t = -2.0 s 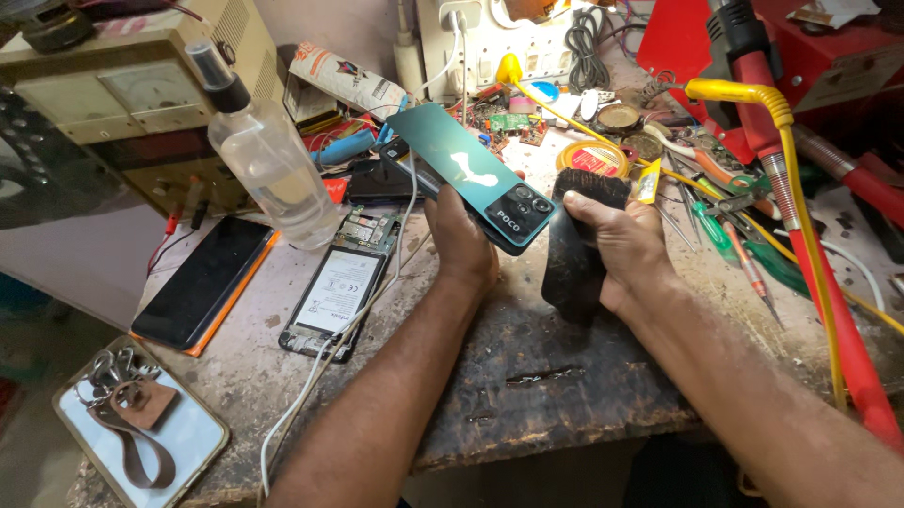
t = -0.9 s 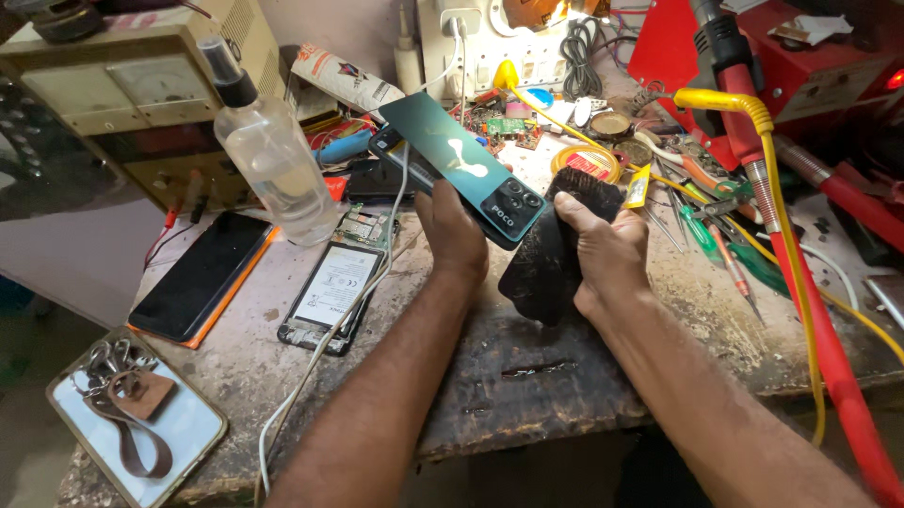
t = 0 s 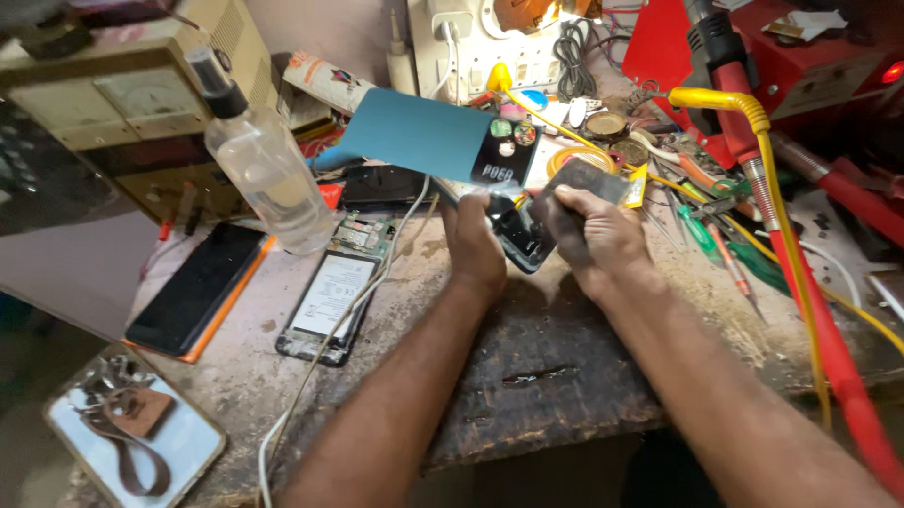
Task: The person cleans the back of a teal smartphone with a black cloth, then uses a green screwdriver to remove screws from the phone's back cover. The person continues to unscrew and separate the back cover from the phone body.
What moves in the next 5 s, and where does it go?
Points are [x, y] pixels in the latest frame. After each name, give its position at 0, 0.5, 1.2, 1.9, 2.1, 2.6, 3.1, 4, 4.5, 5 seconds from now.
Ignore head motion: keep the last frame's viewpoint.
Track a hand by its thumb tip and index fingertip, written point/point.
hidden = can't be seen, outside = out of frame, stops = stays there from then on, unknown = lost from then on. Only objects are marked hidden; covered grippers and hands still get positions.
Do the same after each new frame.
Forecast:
teal POCO back cover: [438, 138] [417, 164] [424, 203] [592, 182] [595, 174] [367, 236] [290, 293] stops
smartphone body with orange-edged battery: [500, 223] [491, 211] [451, 144] [491, 201] [497, 219] [516, 244] [534, 267] [520, 250] [517, 292] [517, 285]
black cloth sheet: [576, 198] [600, 284] [622, 261] stops
left hand: [474, 192]/[478, 177] [463, 180]/[490, 164] [499, 183]/[522, 181] [481, 185]/[512, 183] [482, 206]/[481, 192] [540, 226]/[564, 231] [488, 209]/[512, 202] [494, 244]/[496, 238] [477, 320]/[436, 275] [536, 343]/[493, 243]
right hand: [559, 183]/[553, 181] [581, 238]/[614, 209] [440, 201]/[439, 128] [682, 196]/[651, 180] [684, 198]/[653, 182] [488, 230]/[472, 223] [418, 253]/[386, 217] [550, 313]/[557, 214] [568, 314]/[538, 211] [729, 216]/[724, 205]

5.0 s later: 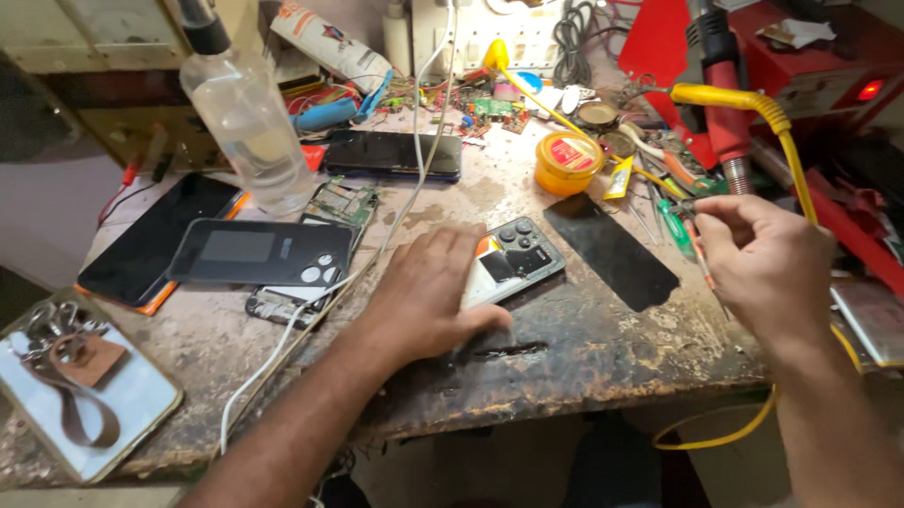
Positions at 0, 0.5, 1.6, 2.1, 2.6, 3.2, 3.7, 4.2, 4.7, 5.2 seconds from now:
green precision screwdriver: hidden hidden hidden hidden [609, 210] [606, 187] [606, 187] [612, 188] [622, 181] [580, 187]
left hand: [508, 325]/[475, 225] [493, 198]/[495, 170] [512, 305]/[507, 207] [511, 307]/[506, 205] [509, 311]/[505, 208] [506, 309]/[500, 207] [501, 324]/[501, 215] [506, 342]/[508, 229] [516, 341]/[511, 218] [513, 340]/[506, 245]
right hand: [702, 218]/[699, 206] [743, 196]/[742, 181] [688, 186]/[689, 180] [676, 148]/[675, 150] [618, 181]/[639, 163] [576, 221]/[625, 141] [578, 224]/[634, 138] [584, 222]/[639, 139] [590, 213]/[654, 134] [560, 222]/[600, 143]

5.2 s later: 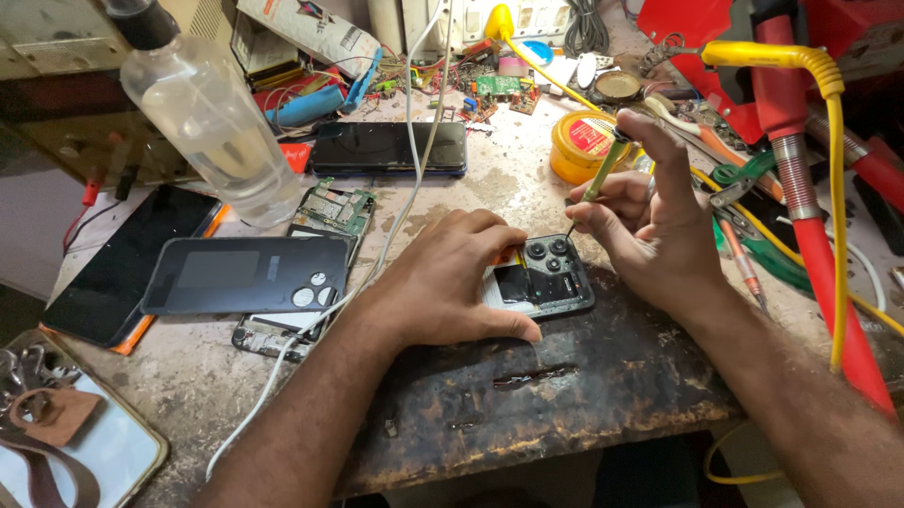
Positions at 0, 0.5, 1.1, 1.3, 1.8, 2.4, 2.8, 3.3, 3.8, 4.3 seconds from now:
smartphone body with orange-edged battery: [511, 281] [510, 282] [510, 284] [509, 282] [502, 298] [502, 297] [503, 296] [503, 295] [546, 282] [544, 273]
green precision screwdriver: [602, 172] [587, 176] [601, 176] [598, 173] [597, 173] [600, 173] [599, 170] [612, 192] [618, 194] [618, 188]
left hand: [533, 347]/[520, 240] [534, 341]/[524, 242] [536, 345]/[526, 240] [538, 347]/[521, 246] [548, 245]/[552, 235] [542, 243]/[559, 213] [531, 246]/[545, 210] [533, 247]/[548, 209] [548, 351]/[540, 240] [551, 340]/[538, 237]
right hand: [580, 212]/[625, 120] [564, 204]/[598, 136] [576, 200]/[608, 132] [575, 202]/[607, 126] [569, 212]/[612, 127] [576, 197]/[613, 117] [573, 219]/[621, 119] [588, 236]/[630, 137] [581, 241]/[636, 138] [582, 230]/[643, 135]

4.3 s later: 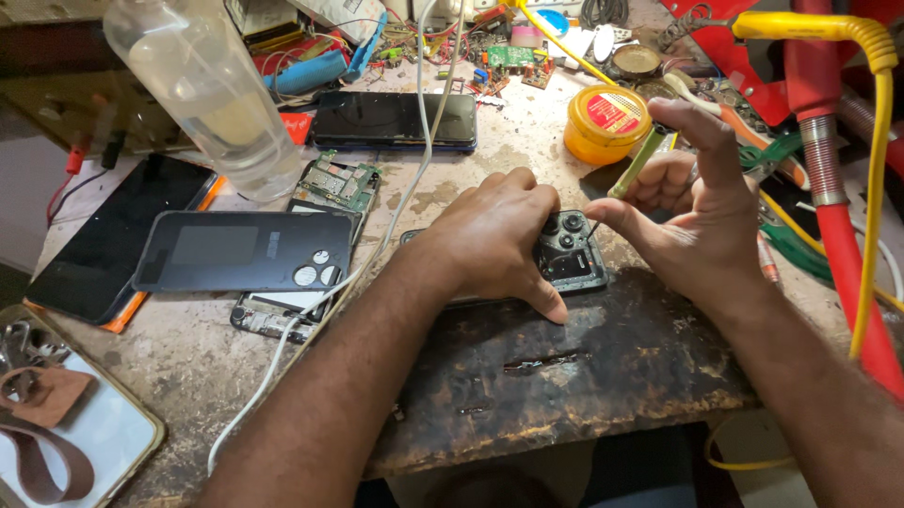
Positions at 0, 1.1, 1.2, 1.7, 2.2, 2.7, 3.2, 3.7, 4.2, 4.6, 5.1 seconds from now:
green precision screwdriver: [631, 169] [619, 180] [617, 181] [632, 178] [625, 169] [625, 169] [622, 170] [619, 181] [622, 182] [618, 184] [611, 170]
right hand: [591, 213]/[662, 114] [585, 224]/[632, 135] [591, 219]/[631, 129] [609, 195]/[666, 121] [590, 212]/[646, 109] [588, 217]/[645, 113] [597, 222]/[646, 126] [603, 208]/[643, 121] [578, 223]/[642, 131] [604, 200]/[639, 119] [579, 215]/[624, 117]

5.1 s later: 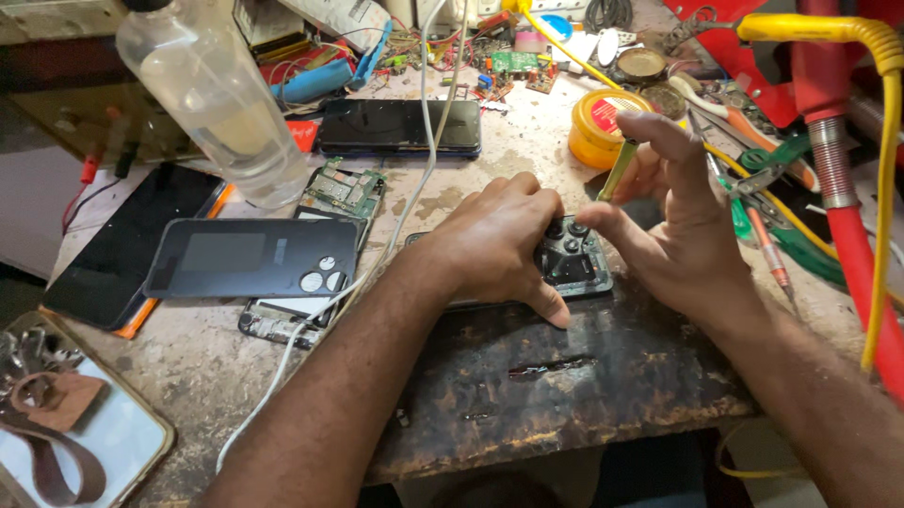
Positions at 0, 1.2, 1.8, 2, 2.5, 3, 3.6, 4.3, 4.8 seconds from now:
smartphone body with orange-edged battery: [554, 261] [525, 262] stops
green precision screwdriver: [616, 174] [609, 157] [594, 159] [590, 151] [597, 153] [597, 153] [585, 155] [577, 164] [574, 156]
left hand: [559, 328]/[550, 224] [518, 326]/[504, 231] [520, 322]/[508, 231] [520, 320]/[509, 227] [533, 312]/[517, 224] [532, 319]/[520, 225] stops
right hand: [585, 219]/[629, 121] [592, 175]/[630, 94] [596, 170]/[611, 110] [579, 170]/[603, 98] [572, 161]/[614, 83] [578, 180]/[615, 95] [566, 187]/[607, 98] [563, 172]/[593, 97] [552, 187]/[590, 98]

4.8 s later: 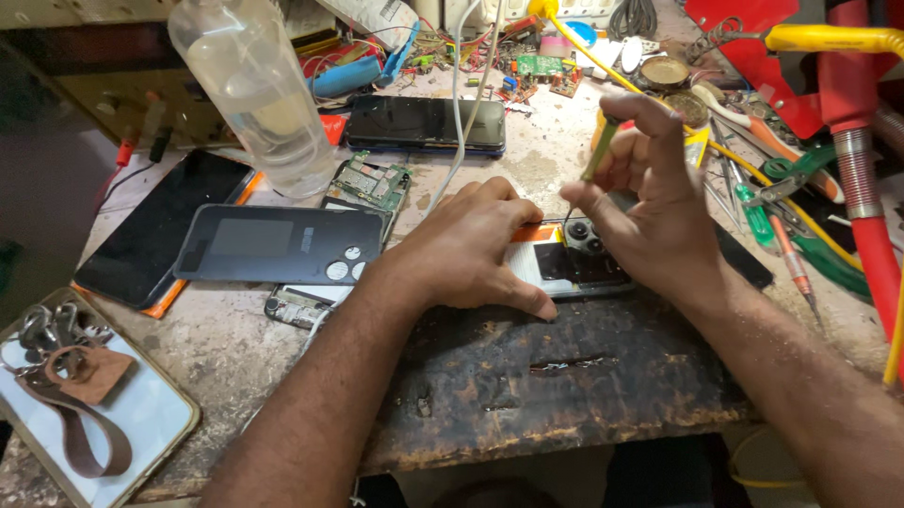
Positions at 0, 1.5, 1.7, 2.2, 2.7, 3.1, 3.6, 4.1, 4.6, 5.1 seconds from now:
green precision screwdriver: [595, 159] [583, 183] [603, 180] [606, 180] [598, 183] [634, 171] [636, 201] [614, 203] [620, 205] [626, 200]
right hand: [571, 190]/[613, 103] [583, 222]/[598, 129] [588, 183]/[627, 110] [588, 195]/[634, 111] [566, 210]/[614, 122] [618, 203]/[672, 118] [610, 236]/[669, 158] [602, 241]/[637, 158] [599, 226]/[642, 151] [598, 218]/[654, 135]

